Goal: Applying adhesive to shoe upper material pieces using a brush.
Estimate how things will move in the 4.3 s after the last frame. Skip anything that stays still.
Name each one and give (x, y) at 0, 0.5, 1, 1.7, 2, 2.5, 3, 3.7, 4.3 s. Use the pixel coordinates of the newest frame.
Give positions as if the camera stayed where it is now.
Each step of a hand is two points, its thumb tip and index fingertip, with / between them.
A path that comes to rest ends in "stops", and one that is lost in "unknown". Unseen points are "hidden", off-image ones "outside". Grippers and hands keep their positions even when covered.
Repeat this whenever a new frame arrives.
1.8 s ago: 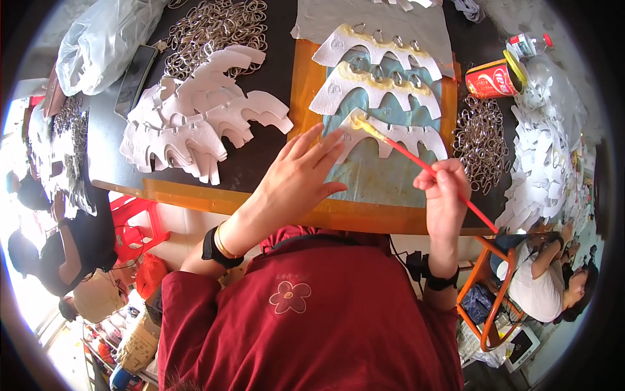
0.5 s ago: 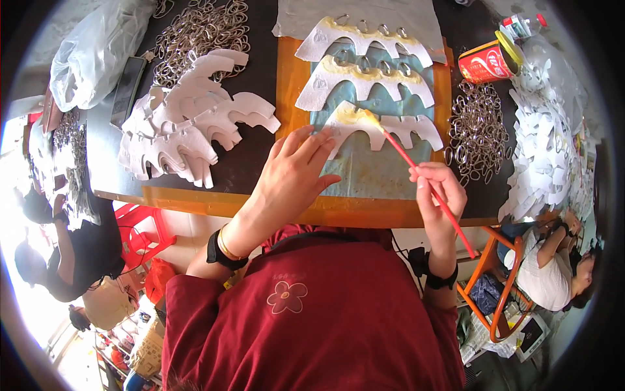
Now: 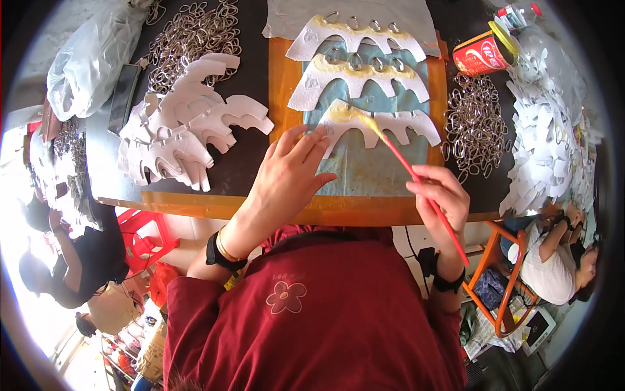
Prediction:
red-handled glue brush: (418, 180) (432, 181) (482, 156) (378, 126) (375, 128) (387, 133) (399, 124) (446, 94) (398, 181)
left hand: (328, 175)/(329, 141) (325, 176)/(327, 140) (324, 177)/(326, 141) (316, 143)/(312, 94) (315, 139)/(316, 91) (318, 140)/(316, 90) (319, 140)/(317, 89) (316, 138)/(314, 90) (328, 181)/(333, 146)
right hand: (416, 191)/(409, 185) (433, 191)/(429, 183) (493, 170)/(488, 160) (372, 120)/(360, 103) (376, 132)/(363, 116) (384, 141)/(372, 129) (391, 121)/(378, 113) (464, 108)/(449, 92) (392, 177)/(388, 169)

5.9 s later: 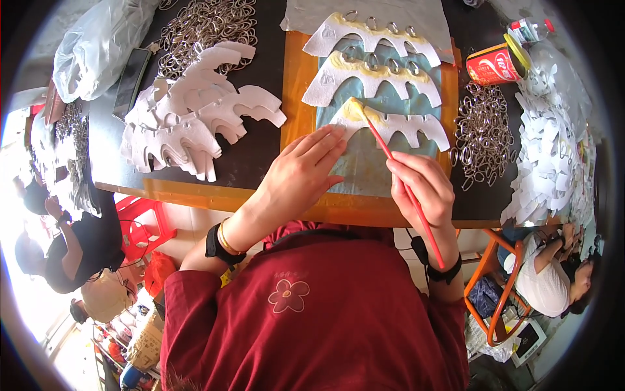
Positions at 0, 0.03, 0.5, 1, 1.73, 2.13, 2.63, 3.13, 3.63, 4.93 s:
red-handled glue brush: (403, 181) (403, 181) (426, 196) (417, 186) (424, 194) (423, 193) (435, 199) (438, 195) (454, 185) (553, 121)
right hand: (399, 171)/(396, 161) (398, 171)/(394, 161) (418, 186)/(417, 179) (415, 180)/(413, 170) (421, 189)/(419, 182) (418, 188)/(418, 180) (430, 194)/(432, 189) (435, 192)/(434, 185) (450, 186)/(452, 176) (559, 117)/(548, 110)

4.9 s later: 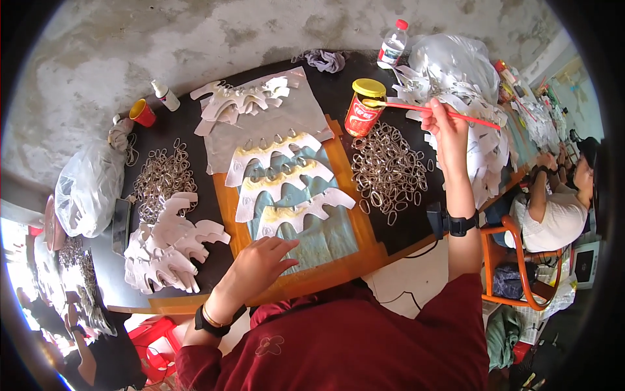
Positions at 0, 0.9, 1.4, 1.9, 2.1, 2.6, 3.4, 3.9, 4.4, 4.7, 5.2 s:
red-handled glue brush: (433, 110) (429, 123) (442, 114) (391, 203) (367, 231) (356, 238) (358, 242) (362, 240) (362, 238) (370, 236) (372, 236)
left hand: (296, 263)/(298, 243) (298, 261)/(300, 241) (300, 266)/(302, 247) (309, 265)/(309, 246) (311, 261)/(311, 240) (311, 261)/(312, 236) stops
right hand: (434, 102)/(425, 105) (440, 123)/(432, 120) (456, 125)/(447, 115) (417, 205)/(402, 192) (372, 235)/(364, 225) (356, 237)/(349, 232) (357, 239)/(350, 233) (364, 240)/(355, 233) (366, 241)/(356, 234) (370, 243)/(358, 237) (370, 241)/(361, 235)

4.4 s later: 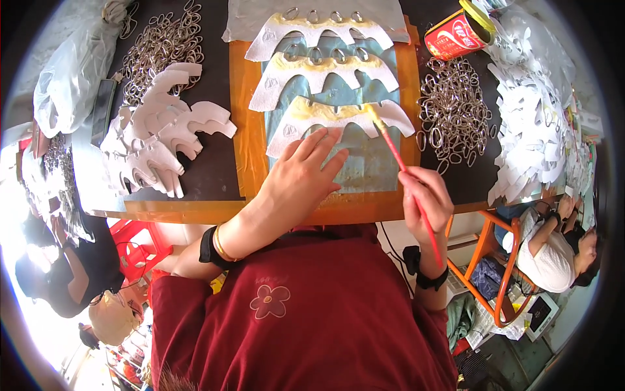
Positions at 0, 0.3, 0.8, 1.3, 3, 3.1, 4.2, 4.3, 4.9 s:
red-handled glue brush: (408, 180) (419, 183) (422, 184) (422, 178) (422, 183) (425, 179) (428, 183) (421, 185) (413, 181)
right hand: (411, 185)/(405, 173) (414, 189)/(407, 179) (416, 187)/(411, 178) (417, 180)/(413, 169) (422, 185)/(420, 177) (422, 183)/(420, 175) (427, 187)/(425, 179) (420, 188)/(418, 181) (409, 184)/(407, 178)

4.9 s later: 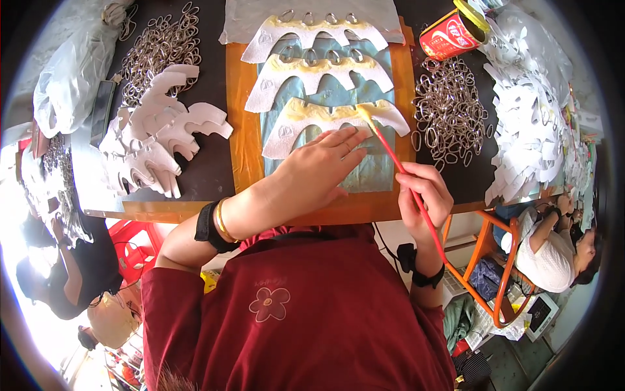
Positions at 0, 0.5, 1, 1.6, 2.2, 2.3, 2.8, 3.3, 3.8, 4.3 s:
red-handled glue brush: (408, 181) (409, 185) (394, 179) (395, 183) (389, 182) (384, 178) (401, 181) (411, 179) (420, 182) (450, 140)
left hand: (342, 190)/(368, 149) (326, 195)/(341, 156) (322, 197)/(335, 155) (323, 197)/(337, 154) (321, 198)/(336, 154) (321, 199)/(338, 154) (321, 201)/(336, 155) (325, 203)/(337, 155) (324, 199)/(337, 154) (324, 168)/(338, 141)
right hand: (405, 183)/(402, 177) (407, 191)/(405, 185) (392, 186)/(388, 180) (394, 186)/(389, 181) (387, 185)/(381, 180) (382, 183)/(375, 178) (404, 186)/(397, 181) (409, 184)/(406, 177) (420, 186)/(416, 181) (464, 161)/(461, 150)

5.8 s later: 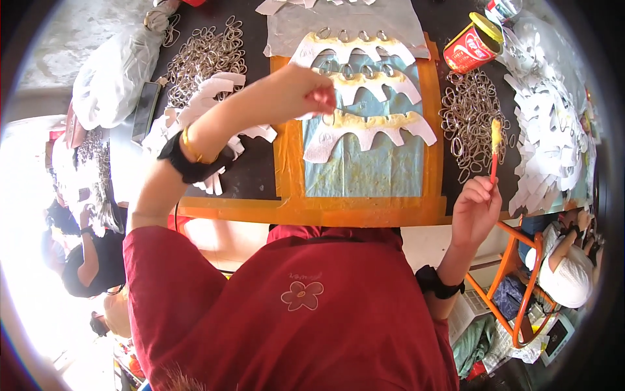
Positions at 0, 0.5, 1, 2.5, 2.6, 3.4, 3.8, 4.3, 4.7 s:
red-handled glue brush: (493, 171) (480, 159) (472, 158) (468, 161) (467, 162) (470, 167) (491, 183) (496, 181) (551, 173)
oval metal ring: hidden hidden (310, 127) (329, 110) stops
left hand: (328, 113)/(327, 106) (323, 144)/(319, 137) (326, 142)/(320, 137) (333, 101)/(334, 97) (333, 102)/(333, 98) (334, 103)/(335, 96) (346, 82)/(348, 76) (392, 89)/(398, 89) (305, 131)/(306, 119)
right hand: (494, 186)/(495, 179) (486, 177)/(485, 169) (480, 177)/(479, 169) (476, 179)/(475, 172) (476, 179)/(475, 172) (478, 182)/(477, 173) (493, 198)/(495, 191) (499, 201)/(501, 195) (564, 191)/(557, 175)

